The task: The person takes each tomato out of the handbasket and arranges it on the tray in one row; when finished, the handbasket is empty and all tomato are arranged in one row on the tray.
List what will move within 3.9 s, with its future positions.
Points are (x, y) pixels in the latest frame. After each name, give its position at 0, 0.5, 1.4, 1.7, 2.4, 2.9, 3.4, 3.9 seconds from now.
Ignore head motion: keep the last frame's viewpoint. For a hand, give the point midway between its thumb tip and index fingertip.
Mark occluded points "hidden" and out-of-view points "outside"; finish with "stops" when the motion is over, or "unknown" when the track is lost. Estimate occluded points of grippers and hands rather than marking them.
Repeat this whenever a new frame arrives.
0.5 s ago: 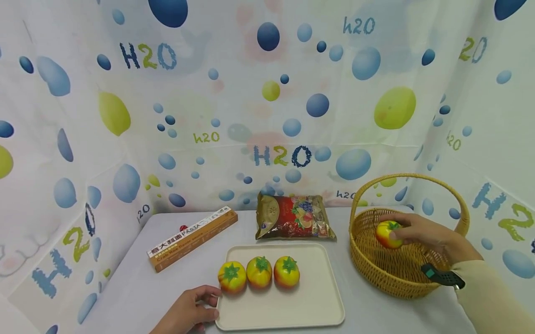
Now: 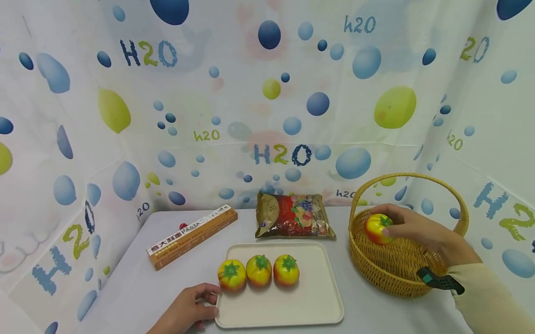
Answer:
yellow-red tomato with green leaves: (379, 229) (360, 233) (323, 247) (318, 252) (312, 264) (311, 269) (311, 269) hidden
right hand: (370, 222) (351, 227) (313, 243) (309, 247) (303, 258) stops

